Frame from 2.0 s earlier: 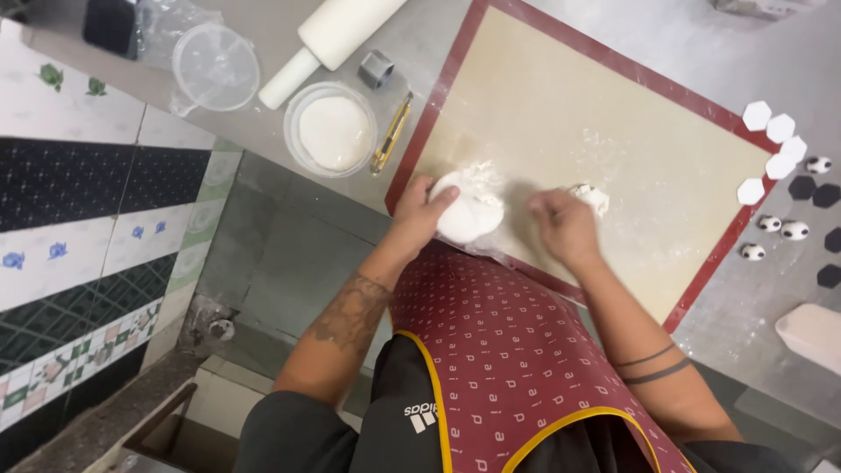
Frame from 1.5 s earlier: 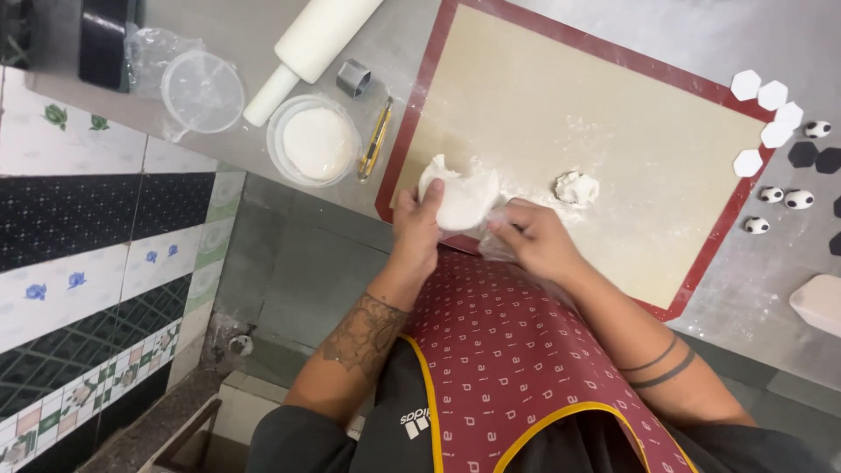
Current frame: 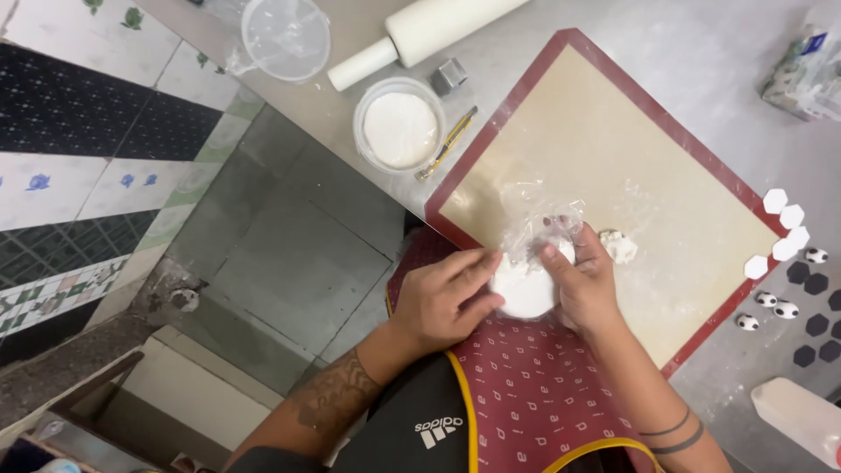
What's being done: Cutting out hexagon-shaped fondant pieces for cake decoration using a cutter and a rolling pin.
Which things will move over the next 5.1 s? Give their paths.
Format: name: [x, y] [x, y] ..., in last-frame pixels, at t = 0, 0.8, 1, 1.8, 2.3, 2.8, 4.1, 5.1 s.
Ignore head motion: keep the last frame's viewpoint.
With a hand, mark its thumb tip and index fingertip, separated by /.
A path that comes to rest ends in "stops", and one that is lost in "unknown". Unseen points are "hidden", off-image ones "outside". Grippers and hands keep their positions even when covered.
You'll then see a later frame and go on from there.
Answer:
white fondant block in plastic wrap: [530, 280] [513, 280] [521, 285] [505, 296] [469, 235] [414, 120] [374, 108] [374, 108]
white rolling pin: [453, 14] [453, 14] [453, 14] [453, 14] [453, 14] [453, 14] [830, 73] outside
left hand: [499, 293]/[497, 252] [510, 258]/[512, 246] [515, 270]/[511, 254] [485, 281]/[477, 273] [454, 243]/[461, 207] [416, 168]/[398, 148] [581, 177]/[574, 132] [664, 314]/[654, 283]
right hand: [544, 247]/[549, 222] [518, 276]/[517, 269] [534, 272]/[532, 265] [527, 275]/[520, 238] [473, 188]/[479, 197] [428, 122]/[456, 92] [811, 67]/outside [772, 198]/outside

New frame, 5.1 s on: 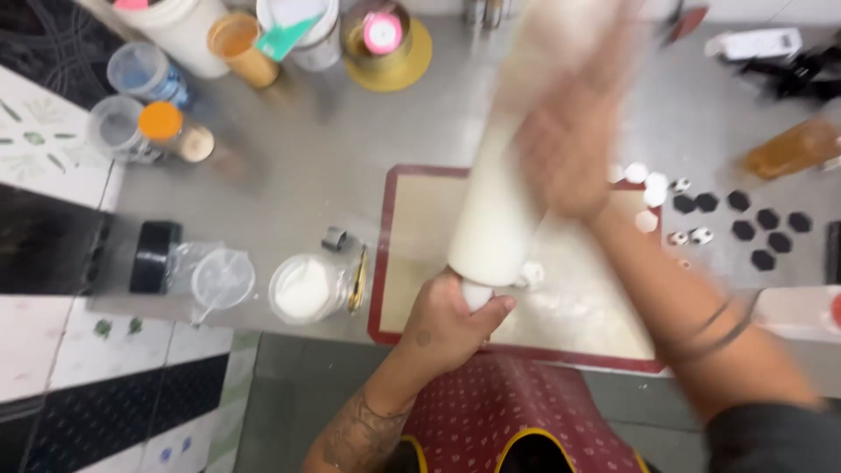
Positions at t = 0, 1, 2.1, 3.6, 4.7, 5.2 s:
small white fondant piece: [530, 275] [530, 275] [530, 275] [530, 275] [543, 249] [547, 251]
white rolling pin: [515, 151] [543, 203] [518, 150] [626, 219] [650, 278] [649, 266]
left hand: [504, 293]/[491, 276] [473, 271]/[456, 257] [445, 204]/[437, 212] [508, 190]/[505, 175] [528, 254]/[525, 241] [528, 251]/[519, 242]
right hand: [470, 197]/[467, 143] [594, 255]/[600, 208] [598, 219]/[604, 234] [679, 298]/[655, 314] [682, 364]/[650, 377] [678, 356]/[650, 364]

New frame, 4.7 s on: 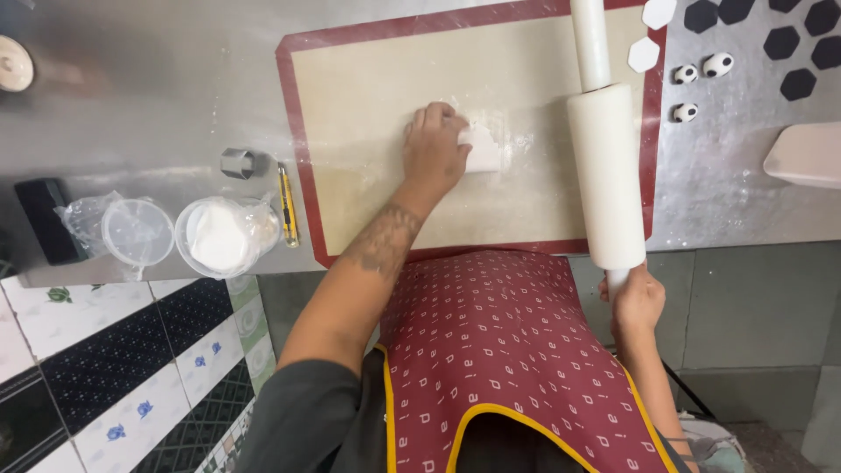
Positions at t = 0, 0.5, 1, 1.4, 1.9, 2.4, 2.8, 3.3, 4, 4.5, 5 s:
small white fondant piece: [481, 147] [484, 150] [459, 134] [437, 119] stops
white rolling pin: [606, 177] [603, 164] [481, 140] [450, 123] [451, 77] [441, 69] [448, 100] [445, 153] [455, 82] [441, 149] [457, 60]
left hand: [469, 150]/[465, 134] [470, 146]/[460, 135] [319, 97]/[350, 96] [363, 130]/[356, 141] [359, 106]/[353, 123] [353, 76]/[346, 90] [353, 95]/[349, 111] [361, 136]/[354, 141] [357, 48]/[350, 77] [362, 144]/[351, 160] [359, 5]/[347, 30]
right hand: [644, 257]/[609, 271] [641, 250]/[610, 258] [588, 148]/[592, 170] [556, 120]/[563, 134] [565, 89]/[576, 116] [551, 77]/[561, 99] [563, 108]/[574, 126] [546, 137]/[539, 142] [557, 55]/[567, 76] [546, 149]/[552, 160] [566, 32]/[574, 44]

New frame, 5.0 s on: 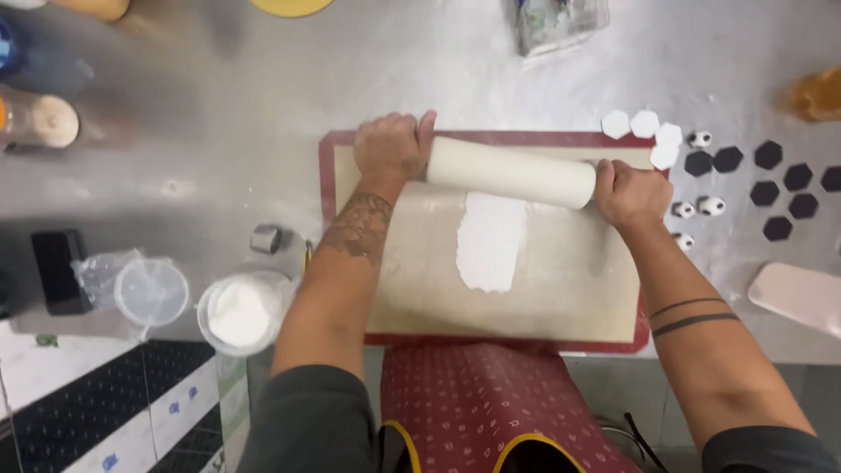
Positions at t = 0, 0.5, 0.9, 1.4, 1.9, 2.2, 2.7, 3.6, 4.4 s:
white rolling pin: [511, 172] [483, 312] [439, 254] [300, 184] stops
metal hexagon cutter: [267, 238] [267, 238] [267, 238] [267, 238] [333, 241] [425, 303] [443, 297] [356, 375] [245, 382]
left hand: [429, 112]/[410, 127] [399, 304]/[387, 330] [346, 294]/[361, 317] [258, 252]/[256, 252] [307, 218]/[323, 221] [430, 261]/[435, 279] [421, 268]/[427, 292] [291, 381]/[335, 374] [209, 373]/[237, 375]
right hand: [608, 158]/[611, 167] [556, 267]/[571, 275] [593, 217]/[594, 217] [526, 283]/[534, 271] [506, 308]/[502, 302] [437, 335]/[425, 326] [457, 289]/[455, 288] [430, 444]/[422, 451] [229, 432]/[246, 417]

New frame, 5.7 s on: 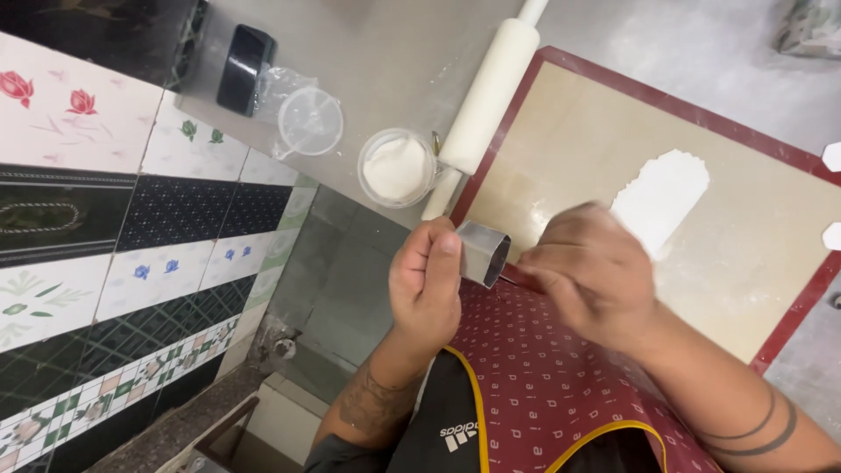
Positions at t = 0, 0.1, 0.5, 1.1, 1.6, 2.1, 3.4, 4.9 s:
metal hexagon cutter: [482, 254] [485, 262] [474, 233] [489, 229] [444, 231] [424, 241] [441, 236] [366, 251]
left hand: [448, 238]/[460, 262] [459, 244]/[464, 266] [432, 210]/[450, 218] [455, 219]/[473, 226] [412, 229]/[430, 234] [389, 246]/[410, 247] [426, 247]/[439, 255] [328, 241]/[353, 277]
right hand: [513, 272]/[527, 273] [531, 249]/[517, 251] [539, 219]/[532, 216] [515, 245]/[503, 247] [461, 281]/[474, 262] [493, 229]/[492, 243] [450, 271]/[464, 237] [462, 311]/[458, 219]

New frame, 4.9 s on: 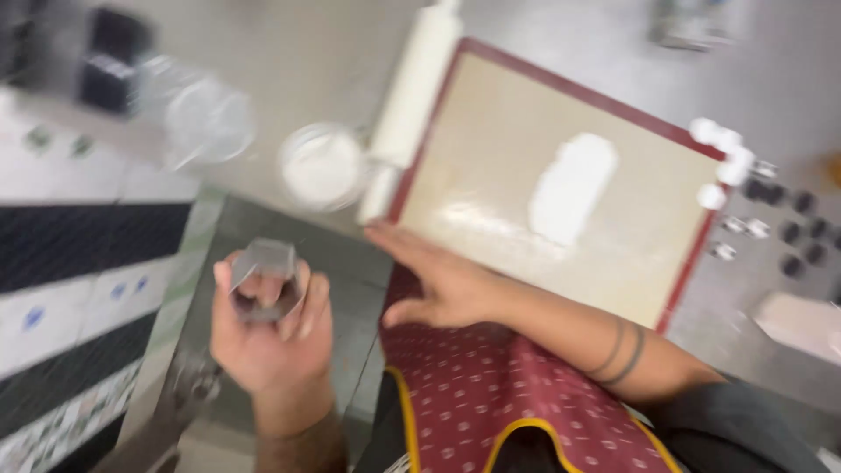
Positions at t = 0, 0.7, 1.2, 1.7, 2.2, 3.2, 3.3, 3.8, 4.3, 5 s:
metal hexagon cutter: [265, 280] [629, 304] [637, 283] [573, 223] [573, 207] hidden hidden hidden [568, 221] [620, 265]
left hand: [216, 276]/[252, 312] [547, 269]/[526, 216] [612, 106]/[610, 51] [489, 203]/[478, 162] [489, 207]/[478, 168] [483, 206]/[475, 172] [484, 202]/[477, 169] [490, 199]/[482, 163] [496, 208]/[482, 175] [498, 233]/[489, 188]
right hand: [386, 324]/[370, 228] [630, 299]/[632, 292] [628, 277]/[650, 275] [565, 243]/[594, 207] [568, 198]/[599, 171] [517, 202]/[539, 166] [520, 199]/[541, 163] [533, 190]/[565, 154] [576, 197]/[621, 173] [620, 264]/[631, 259]

